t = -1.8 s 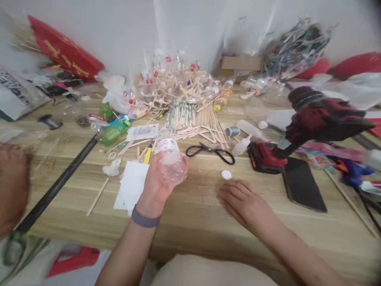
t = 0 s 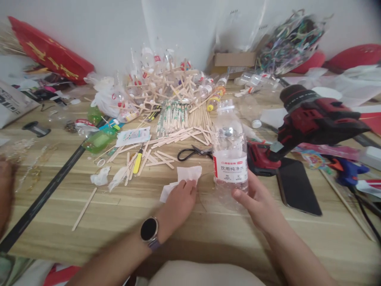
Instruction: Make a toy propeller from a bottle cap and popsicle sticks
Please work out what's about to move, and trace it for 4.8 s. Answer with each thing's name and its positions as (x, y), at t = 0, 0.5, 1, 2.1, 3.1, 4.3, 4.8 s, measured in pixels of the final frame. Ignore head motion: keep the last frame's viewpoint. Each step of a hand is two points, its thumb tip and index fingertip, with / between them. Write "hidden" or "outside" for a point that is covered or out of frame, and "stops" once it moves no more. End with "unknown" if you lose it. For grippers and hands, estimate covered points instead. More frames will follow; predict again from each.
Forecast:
clear plastic bottle with red and white label: (230, 159) (218, 163) (189, 173) (150, 163) (140, 168) stops
white paper tissue sheet: (182, 181) (138, 178) (118, 199) stops
white bottle cap: hidden hidden hidden (218, 179) (202, 201) (191, 192) (191, 203)
black scissors: (197, 153) (197, 153) (197, 153) (197, 153) (197, 153) (253, 154) (276, 191)
left hand: (190, 191)/(199, 186) (134, 194)/(143, 184) (186, 163)/(197, 168) (154, 174)/(141, 160) (208, 202)/(207, 187) (191, 195)/(196, 188) (206, 220)/(209, 210)
right hand: (231, 187)/(225, 164) (222, 191)/(216, 171) (213, 189)/(202, 179) (217, 183)/(218, 172) (202, 209)/(196, 193) (239, 167)/(230, 158) (252, 196)/(243, 197)

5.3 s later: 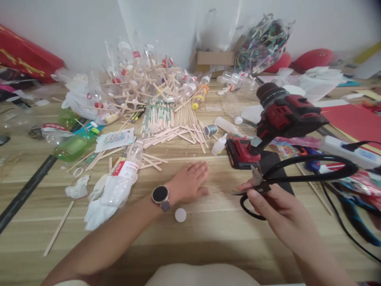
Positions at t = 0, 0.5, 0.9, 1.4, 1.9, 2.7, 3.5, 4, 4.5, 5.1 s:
white bottle cap: (180, 214) (180, 214) (180, 214) (192, 200) stops
black scissors: (267, 181) (261, 179) (251, 190) (229, 193) (202, 189) (198, 190) (189, 191) (188, 189) (209, 203) (190, 190)
left hand: (213, 193)/(210, 170) (228, 209)/(231, 186) (189, 204)/(190, 185) (190, 205)/(196, 194) (195, 229)/(195, 214) stops
right hand: (248, 192)/(240, 191) (243, 192)/(239, 190) (238, 194)/(240, 199) (223, 194)/(226, 207) (203, 194)/(209, 193) (202, 195)/(207, 191) (199, 200)/(198, 198) (204, 198)/(204, 203) (202, 207)/(202, 200) (202, 210)/(202, 200)

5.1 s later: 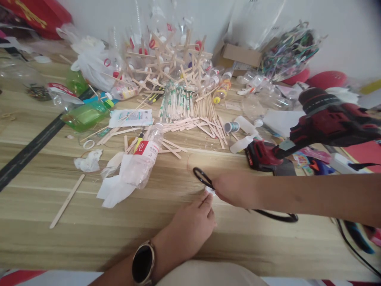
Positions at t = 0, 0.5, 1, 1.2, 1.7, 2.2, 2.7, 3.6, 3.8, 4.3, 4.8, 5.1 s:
white bottle cap: (210, 191) (209, 191) (209, 190) (208, 190) (208, 190) (206, 200) (207, 199) (207, 196) (208, 194) (207, 192) (208, 191) (210, 195)
black scissors: (208, 182) (207, 182) (208, 181) (203, 195) (235, 197) (232, 199) (231, 202) (224, 215) (239, 206) (244, 207) (222, 206) (228, 198)
left hand: (213, 220)/(210, 206) (213, 222)/(210, 207) (213, 223)/(210, 207) (212, 221)/(210, 209) (205, 198)/(201, 180) (214, 202)/(212, 192) (215, 203)/(215, 194) (214, 195)/(215, 194) (217, 198)/(215, 187) (214, 196)/(210, 180) (216, 190)/(208, 195) (219, 194)/(210, 196)
right hand: (221, 203)/(218, 194) (213, 202)/(207, 192) (211, 200)/(206, 191) (220, 203)/(218, 197) (217, 192)/(231, 206) (221, 204)/(224, 210) (221, 204)/(223, 214) (221, 200)/(222, 209) (219, 199)/(220, 211) (220, 198)/(224, 209) (223, 196)/(228, 205) (224, 200)/(228, 212)

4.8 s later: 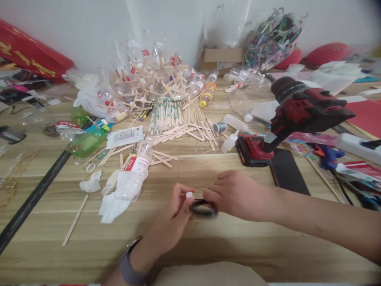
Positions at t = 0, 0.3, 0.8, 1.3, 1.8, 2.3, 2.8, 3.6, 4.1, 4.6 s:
white bottle cap: (190, 196) (190, 200) (193, 202) (178, 189) (189, 196) (191, 199) (190, 198) (186, 187) (190, 197) (187, 189)
black scissors: (205, 209) (208, 200) (210, 228) (222, 192) (210, 195) (209, 198) (210, 200) (223, 209) (226, 205) (219, 195)
left hand: (193, 195)/(193, 200) (193, 198)/(194, 201) (194, 196)/(195, 207) (170, 181)/(182, 183) (186, 187)/(194, 194) (194, 193)/(194, 201) (191, 189)/(192, 200) (190, 191)/(189, 179) (194, 200)/(194, 182) (184, 181)/(195, 190)
right hand: (204, 200)/(212, 207) (202, 204)/(211, 215) (206, 203)/(214, 214) (203, 197)/(217, 208) (203, 196)/(207, 200) (204, 202)/(212, 211) (200, 200)/(210, 210) (202, 205)/(218, 215) (206, 202)/(221, 216) (201, 197)/(212, 212)

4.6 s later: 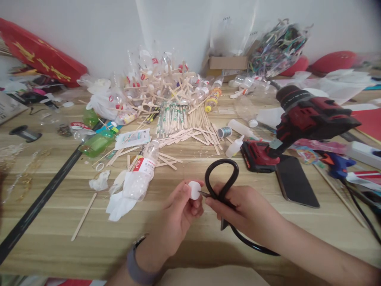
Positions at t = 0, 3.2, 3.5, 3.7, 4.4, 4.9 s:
white bottle cap: (194, 190) (204, 150) (193, 149) (188, 150) (192, 154) (190, 154)
black scissors: (224, 199) (216, 228) stops
red and black cordless drill: (299, 126) hidden hidden hidden (281, 234) (256, 223)
left hand: (191, 183)/(201, 192) (194, 143)/(210, 148) (183, 142)/(199, 148) (181, 143)/(196, 148) (187, 147)/(199, 152) (185, 147)/(194, 151)

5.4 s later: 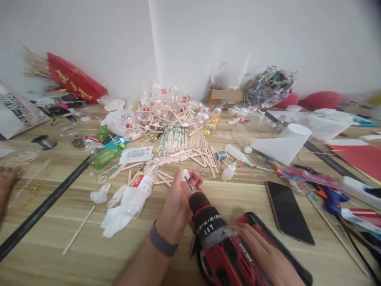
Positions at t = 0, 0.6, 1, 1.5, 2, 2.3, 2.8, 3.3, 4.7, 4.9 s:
white bottle cap: (185, 175) (186, 173) (185, 173) (186, 174) (185, 172) (185, 172) (185, 173) (185, 174) (192, 177) (192, 174)
red and black cordless drill: (234, 250) (229, 247) (227, 248) (228, 250) (227, 248) (228, 248) (227, 248) (228, 250) (230, 240) (233, 243)
left hand: (182, 169)/(188, 174) (188, 165)/(192, 173) (189, 163)/(195, 164) (185, 166)/(192, 174) (184, 166)/(191, 173) (184, 166)/(192, 172) (183, 167)/(192, 173) (183, 168)/(190, 174) (189, 170)/(201, 179) (185, 169)/(200, 176)
right hand: (237, 254)/(216, 230) (227, 256)/(214, 233) (228, 255)/(217, 238) (227, 258)/(215, 235) (226, 259)/(221, 241) (228, 261)/(223, 242) (226, 254)/(217, 234) (227, 255)/(221, 240) (228, 253)/(213, 223) (229, 242)/(214, 217)

